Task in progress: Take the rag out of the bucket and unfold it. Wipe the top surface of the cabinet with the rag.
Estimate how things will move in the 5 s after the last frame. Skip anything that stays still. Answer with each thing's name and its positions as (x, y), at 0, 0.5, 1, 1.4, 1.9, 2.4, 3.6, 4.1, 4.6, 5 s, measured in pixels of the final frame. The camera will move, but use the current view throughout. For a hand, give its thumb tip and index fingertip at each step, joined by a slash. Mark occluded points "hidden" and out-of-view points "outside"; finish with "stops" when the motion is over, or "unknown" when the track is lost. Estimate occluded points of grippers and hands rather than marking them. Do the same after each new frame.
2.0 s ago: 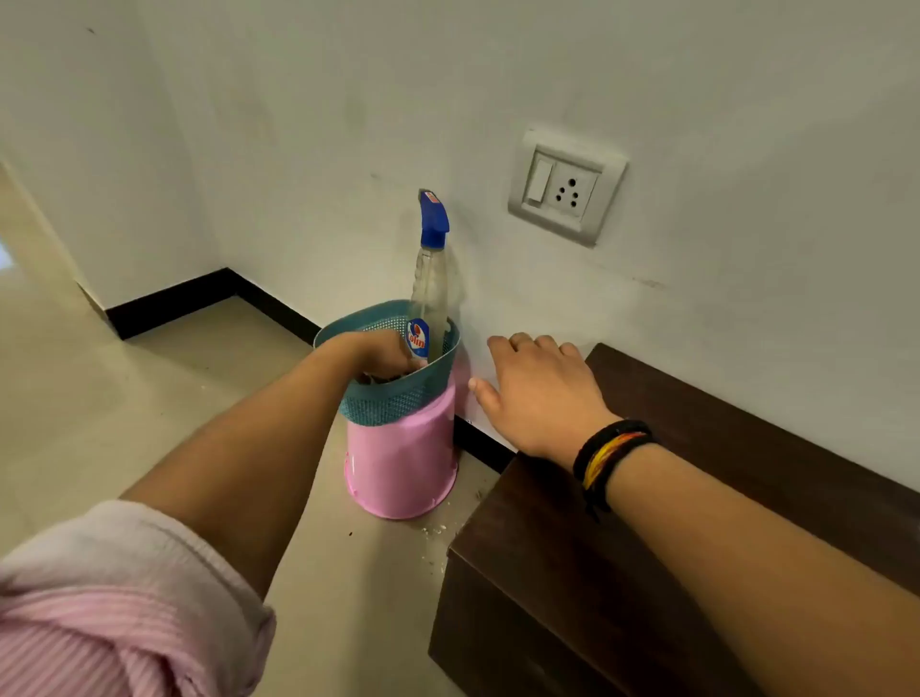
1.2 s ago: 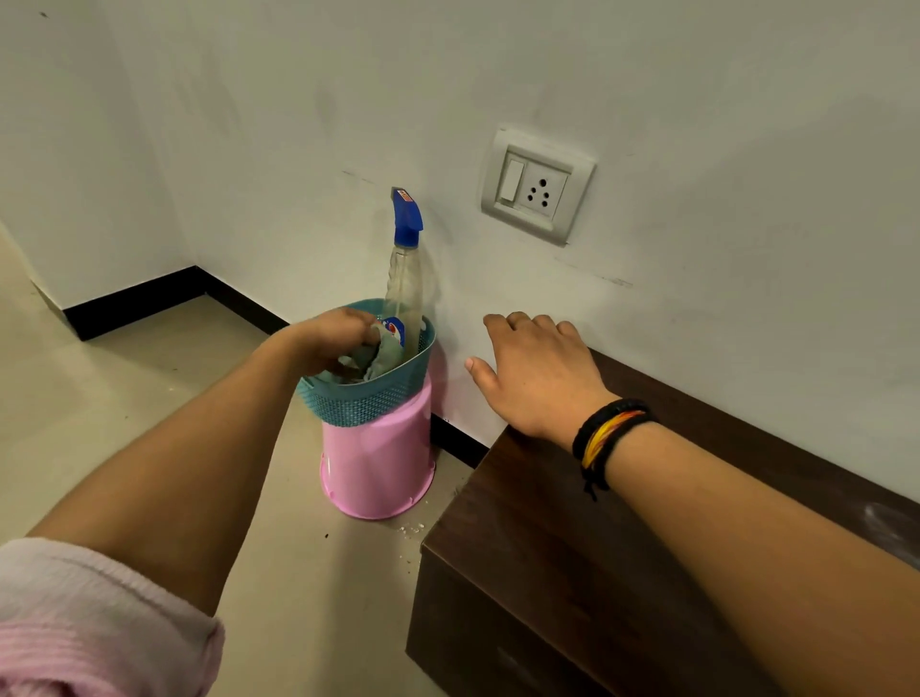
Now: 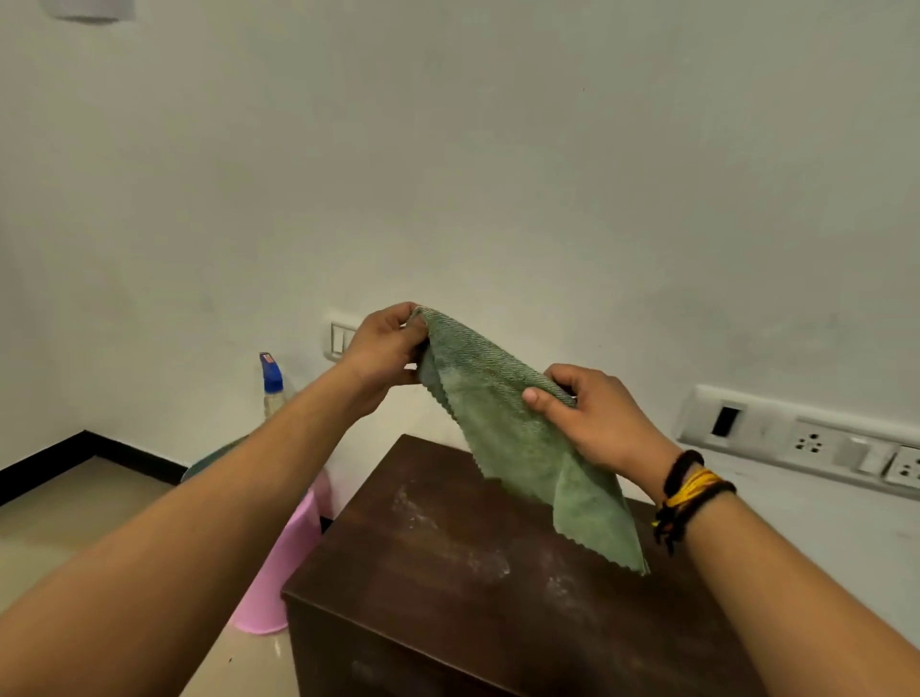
green cleaning rag: (520, 434) (554, 451) (539, 450) (544, 474) (556, 460) (487, 471) (424, 507) (400, 494) (441, 480) (438, 469)
left hand: (433, 316)/(441, 329) (516, 475)/(543, 456) (526, 446)/(510, 437) (517, 432)/(518, 430) (537, 384)/(528, 395) (479, 440)/(467, 433) (445, 521)/(462, 494) (425, 504)/(424, 475) (471, 490)/(473, 463) (463, 474)/(465, 452)
right hand: (524, 390)/(554, 410) (563, 408)/(544, 409) (557, 410)/(545, 412) (557, 424)/(563, 437) (590, 406)/(560, 410) (517, 444)/(509, 428) (477, 510)/(490, 475) (487, 520)/(487, 485) stops

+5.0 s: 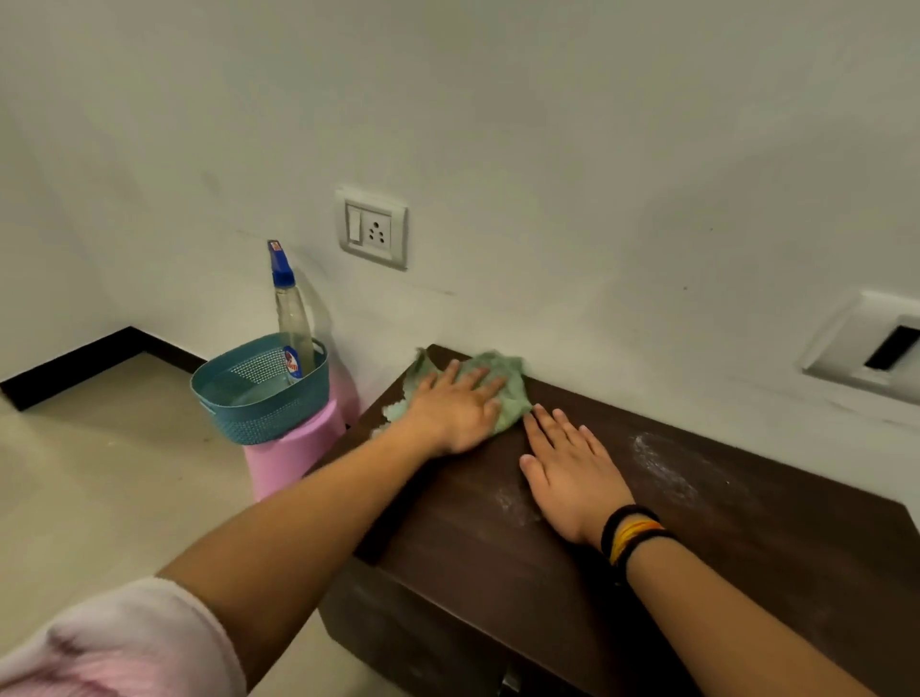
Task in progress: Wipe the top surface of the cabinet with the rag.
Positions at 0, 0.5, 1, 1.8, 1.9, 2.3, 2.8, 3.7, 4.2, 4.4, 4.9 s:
green cleaning rag: (467, 388) (417, 417) (461, 441) (492, 421) (458, 441) (463, 455) (532, 466) (550, 456) (630, 503) (593, 465) (693, 540)
left hand: (497, 396)/(502, 370) (446, 429)/(443, 395) (502, 460)/(506, 418) (521, 436)/(523, 402) (496, 459)/(489, 418) (498, 483)/(498, 434) (570, 494)/(576, 448) (588, 474)/(564, 426) (684, 552)/(649, 474) (637, 493)/(604, 437) (764, 584)/(733, 504)
right hand: (524, 447)/(529, 407) (528, 460)/(529, 416) (529, 455)/(528, 414) (575, 494)/(573, 448) (574, 494)/(572, 446) (581, 501)/(583, 452) (608, 517)/(607, 462) (668, 529)/(672, 474) (714, 529)/(722, 478) (728, 534)/(733, 485) (794, 553)/(793, 500)

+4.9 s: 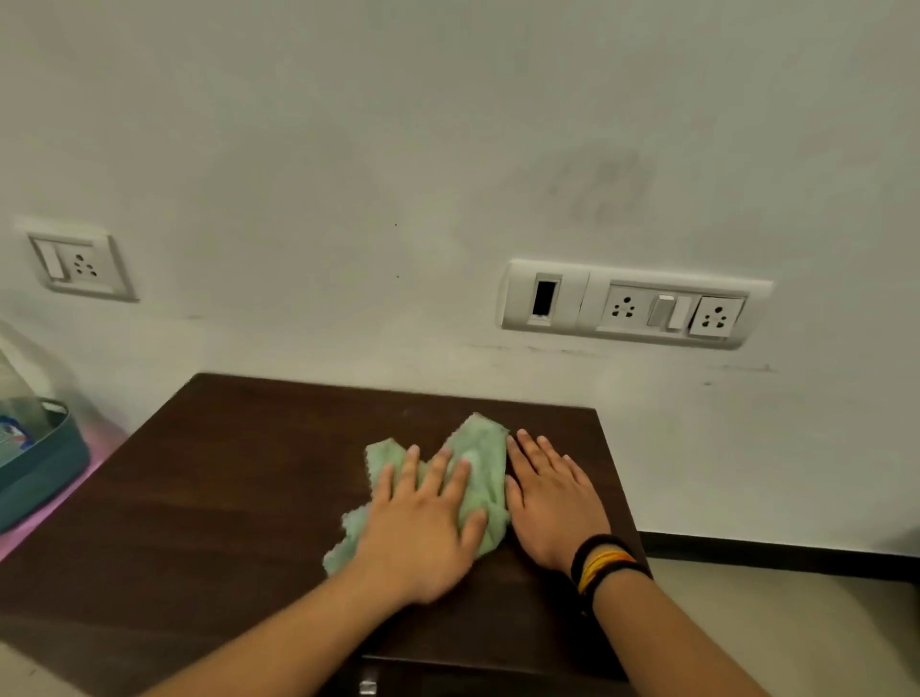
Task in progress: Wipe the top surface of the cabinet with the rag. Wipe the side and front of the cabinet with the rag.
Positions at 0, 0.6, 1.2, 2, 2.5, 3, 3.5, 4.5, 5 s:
green cleaning rag: (431, 486) (424, 446) (543, 435) (543, 596) (301, 555) (100, 535) (43, 563) outside outside
left hand: (478, 502)/(462, 446) (454, 443)/(443, 410) (576, 450)/(571, 412) (637, 663)/(630, 569) (353, 581)/(370, 519) (132, 541)/(146, 490) (15, 587)/outside (30, 668)/outside (161, 690)/(107, 690)
right hand: (508, 470)/(511, 429) (544, 460)/(545, 424) (596, 444)/(585, 427) (616, 548)/(607, 509) (350, 548)/(394, 488) (248, 568)/(278, 497) (191, 581)/(206, 513) (88, 651)/(41, 599) (107, 658)/(37, 606)

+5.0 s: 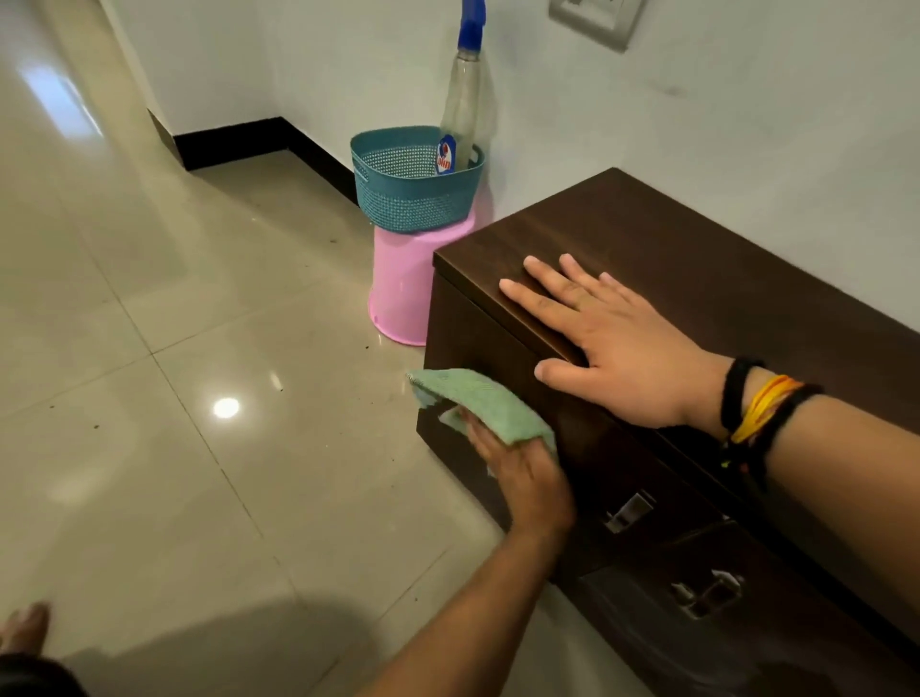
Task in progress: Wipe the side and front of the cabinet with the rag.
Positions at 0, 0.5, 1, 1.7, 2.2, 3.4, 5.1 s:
green cleaning rag: (484, 404) (455, 372) (422, 402) (510, 444) (439, 401) (462, 453) (605, 603)
left hand: (521, 417)/(469, 387) (489, 396)/(453, 373) (427, 410)/(415, 403) (551, 463)/(510, 433) (459, 415)/(436, 408) (467, 463)/(461, 459) (635, 618)/(648, 569)
right hand: (537, 359)/(501, 279) (533, 357)/(499, 273) (529, 356)/(498, 275) (531, 346)/(502, 275) (529, 333)/(499, 256) (530, 351)/(506, 276) (710, 466)/(675, 393)

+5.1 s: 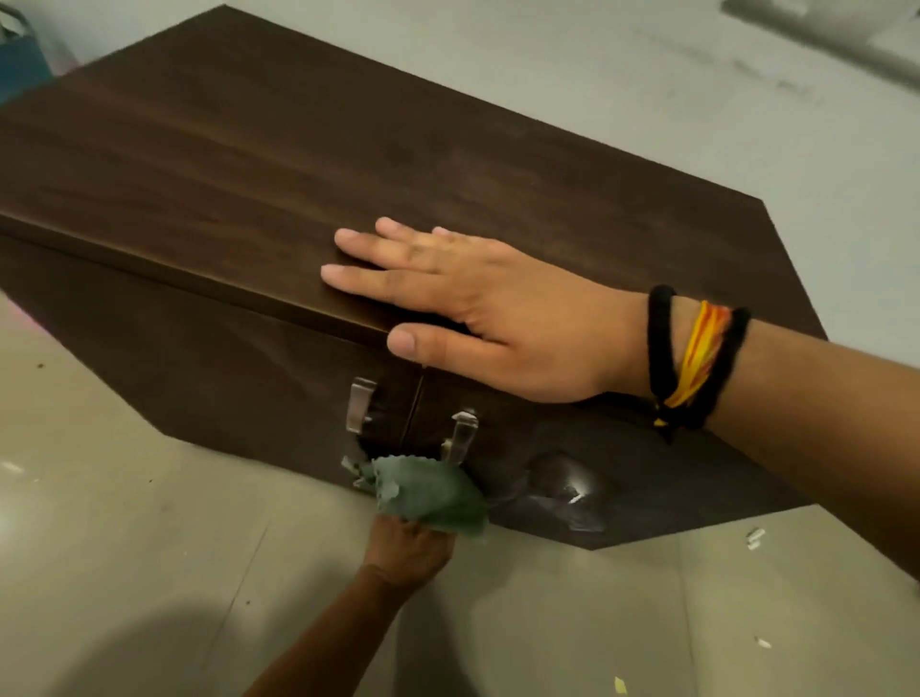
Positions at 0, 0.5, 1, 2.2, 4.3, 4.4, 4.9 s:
green cleaning rag: (425, 490) (584, 483) (628, 478) (502, 517) (394, 472) (349, 449) (164, 264)
left hand: (454, 487)/(452, 439) (579, 493)/(601, 444) (655, 505)/(632, 396) (439, 504)/(463, 496) (358, 454)/(335, 463) (327, 435)/(298, 446) (209, 295)/(125, 264)
right hand: (394, 323)/(343, 259) (589, 369)/(533, 306) (653, 412)/(598, 339) (685, 440)/(638, 351) (576, 428)/(547, 294) (577, 426)/(547, 294) (438, 396)/(444, 274)

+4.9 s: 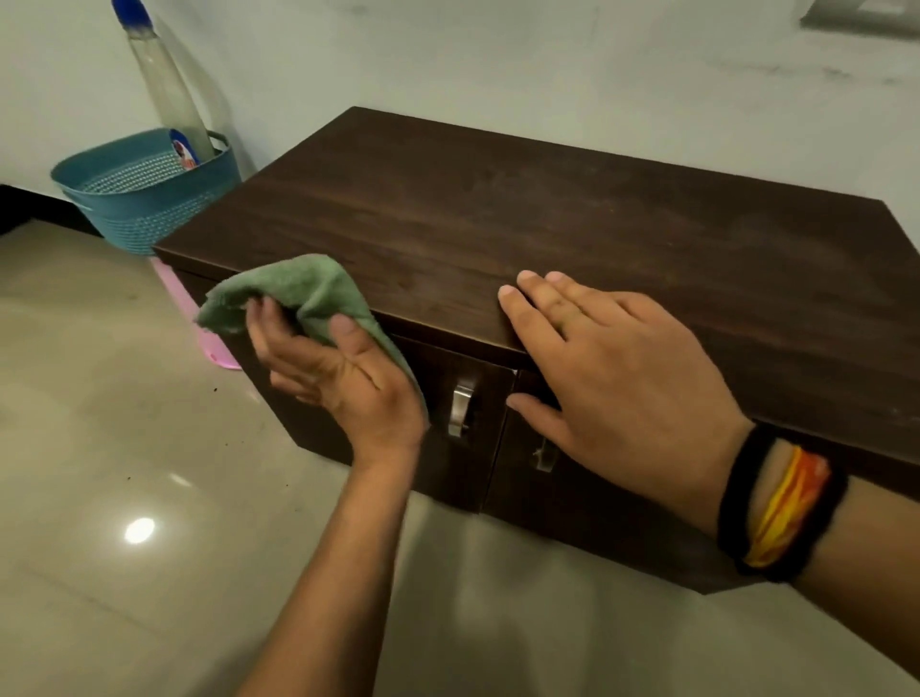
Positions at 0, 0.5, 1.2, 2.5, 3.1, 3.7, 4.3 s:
green cleaning rag: (305, 297) (385, 382) (427, 421) (451, 416) (452, 428) (497, 483) (526, 467)
left hand: (334, 319)/(279, 300) (399, 386)/(411, 379) (443, 429)/(448, 427) (444, 401)/(450, 422) (448, 414)/(452, 427) (484, 455)/(496, 461) (540, 456)/(539, 448)
right hand: (516, 400)/(518, 292) (484, 387)/(481, 289) (476, 381)/(476, 399) (484, 406)/(473, 409) (485, 405)/(472, 412) (597, 461)/(576, 443) (593, 433)/(574, 425)

